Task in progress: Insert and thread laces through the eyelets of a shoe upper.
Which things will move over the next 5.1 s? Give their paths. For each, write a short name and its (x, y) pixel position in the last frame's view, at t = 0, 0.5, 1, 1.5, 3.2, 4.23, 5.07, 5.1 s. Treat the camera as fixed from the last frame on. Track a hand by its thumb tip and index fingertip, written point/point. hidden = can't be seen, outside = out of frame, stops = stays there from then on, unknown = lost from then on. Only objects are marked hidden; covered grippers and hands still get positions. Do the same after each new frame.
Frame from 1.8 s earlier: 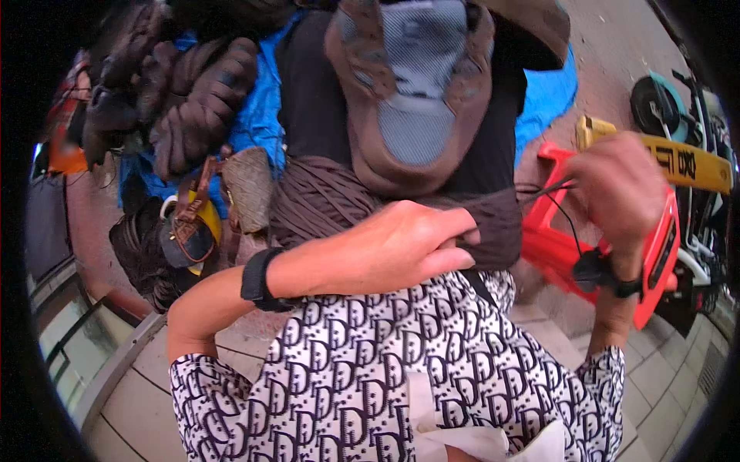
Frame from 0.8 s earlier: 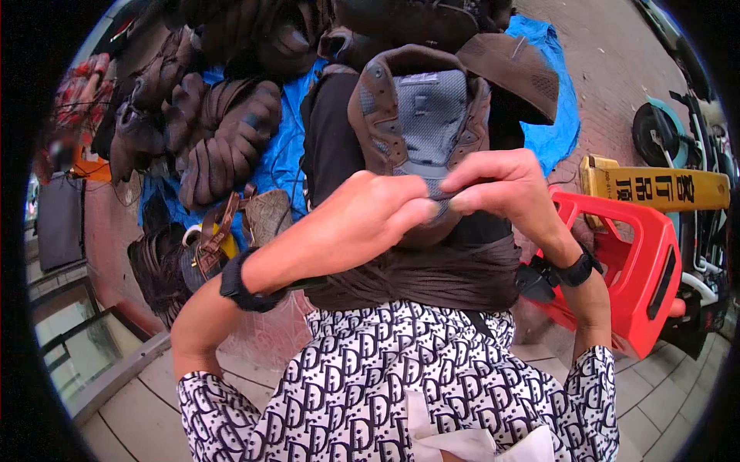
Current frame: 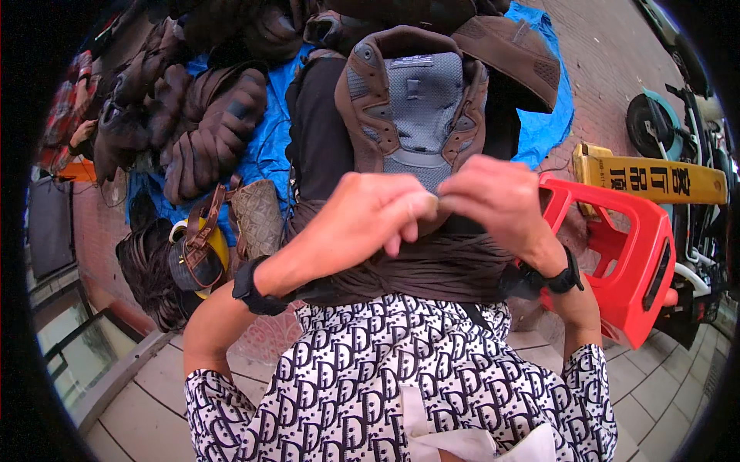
dark brown shoelace: (439, 199) (429, 149) (436, 146) (435, 148) (433, 149) (432, 152) stops
left hand: (426, 200)/(427, 216) (361, 176)/(359, 173) (383, 151)/(400, 135) (382, 160)/(391, 137) (395, 170)/(409, 155) (398, 175)/(409, 150) stops
right hand: (446, 199)/(451, 190) (449, 153)/(461, 159) (441, 148)/(449, 145) (443, 151)/(451, 148) (441, 150)/(449, 147) stops

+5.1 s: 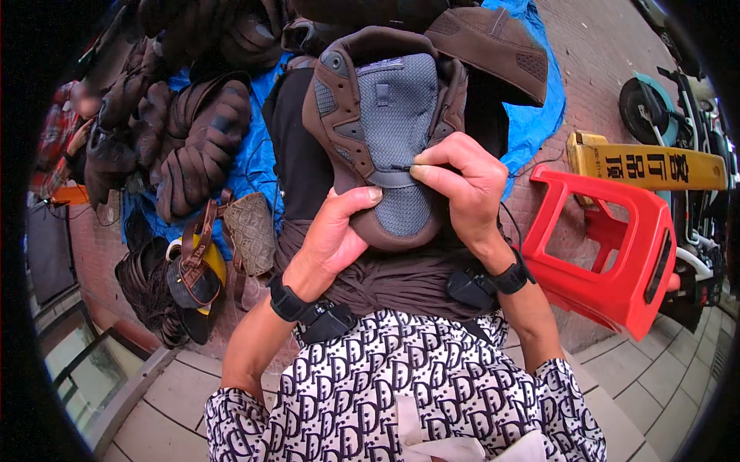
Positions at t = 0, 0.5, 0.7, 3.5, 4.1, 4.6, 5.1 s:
brown and grey shoe upper: (386, 137) (389, 136) (388, 137) (359, 240) stops
dark brown shoelace: (405, 167) (407, 168) (404, 164) (653, 331) (421, 280) (418, 236) (405, 125)

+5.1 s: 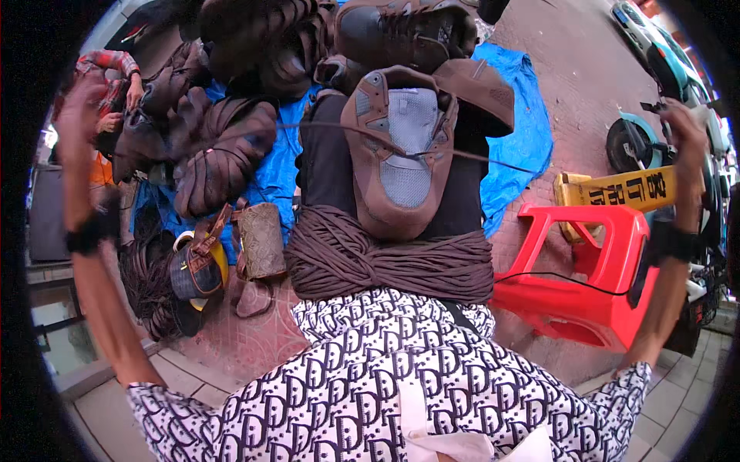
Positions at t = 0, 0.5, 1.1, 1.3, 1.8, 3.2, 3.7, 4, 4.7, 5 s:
brown and grey shoe upper: (400, 152) (397, 153) (407, 156) (404, 155) (399, 152) (394, 163) (387, 163) (384, 165) (377, 161) (371, 155)
dark brown shoelace: (410, 156) (382, 161) (386, 162) (383, 158) (397, 151) (392, 137) (417, 178) (417, 180) (422, 181) (423, 179)
right hand: (674, 111)/(665, 99) (397, 154)/(395, 151) (400, 150)/(401, 154) (400, 148)/(401, 152) (398, 141)/(399, 148) (426, 107)/(417, 103) (430, 207)/(430, 193) (434, 178)/(437, 171) (430, 177)/(430, 171) (439, 175)/(439, 167)

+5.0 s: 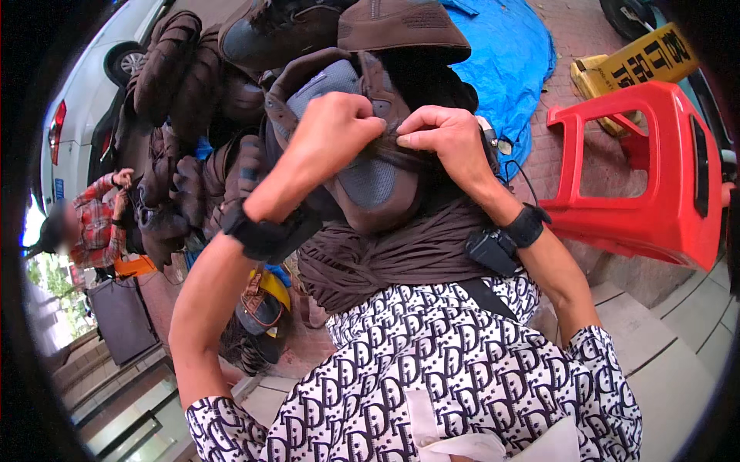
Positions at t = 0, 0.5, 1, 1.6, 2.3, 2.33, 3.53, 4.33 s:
brown and grey shoe upper: (353, 141) (358, 144) (356, 140) (342, 139) (348, 139) (349, 138) (378, 140) (364, 144)
dark brown shoelace: (391, 155) (390, 162) (395, 164) (368, 159) (381, 137) (381, 136) (407, 150) (382, 149)
left hand: (378, 121)/(363, 125) (363, 117)/(351, 113) (387, 121)/(369, 111) (359, 93)/(344, 107) (368, 114)/(365, 111) (371, 114)/(368, 111) (390, 127)/(396, 123) (356, 147)/(362, 139)
right hand: (407, 141)/(405, 132) (433, 148)/(431, 140) (417, 102)/(412, 92) (387, 121)/(382, 111) (397, 138)/(400, 138) (400, 138)/(404, 139) (422, 148)/(420, 140) (407, 134)/(410, 130)

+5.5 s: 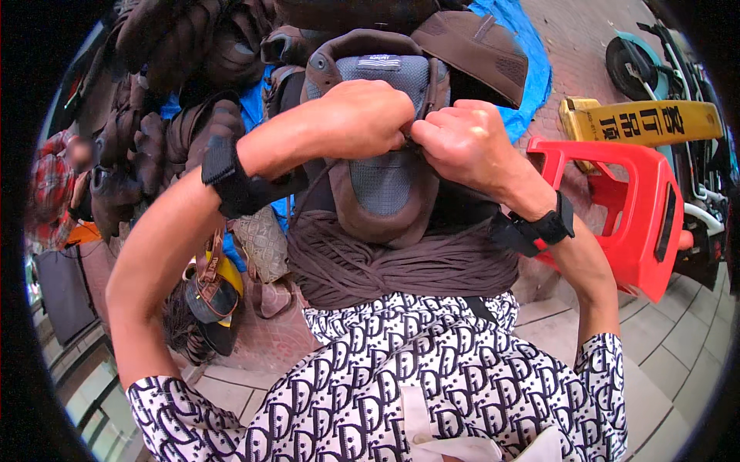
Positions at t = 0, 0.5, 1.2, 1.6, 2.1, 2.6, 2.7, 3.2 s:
dark brown shoelace: (407, 139) (406, 145) (403, 147) (393, 154) (388, 139) (412, 146) (412, 135) (376, 112)
left hand: (397, 137)/(390, 125) (393, 142)/(392, 132) (390, 144)/(379, 131) (377, 138)/(375, 129) (378, 144)/(379, 129) (381, 114)/(385, 115) (378, 106)/(387, 111) (351, 82)/(362, 74)
right hand: (424, 140)/(431, 140) (419, 143)/(428, 142) (409, 151)/(421, 138) (397, 158)/(398, 141) (397, 137)/(414, 132) (412, 65)/(421, 67) (404, 72)/(410, 68) (375, 91)/(377, 83)

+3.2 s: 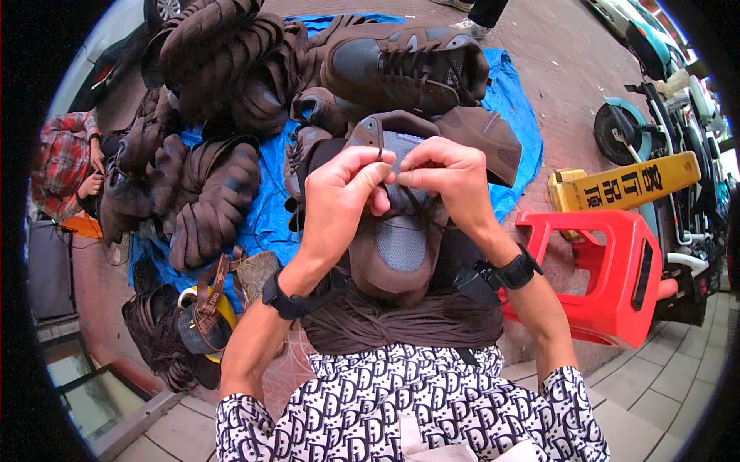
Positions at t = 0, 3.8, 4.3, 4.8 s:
dark brown shoelace: (402, 194) hidden hidden (407, 216)
left hand: (386, 166)/(394, 160) (385, 232)/(394, 219) (373, 223)/(373, 223) (388, 266)/(397, 240)

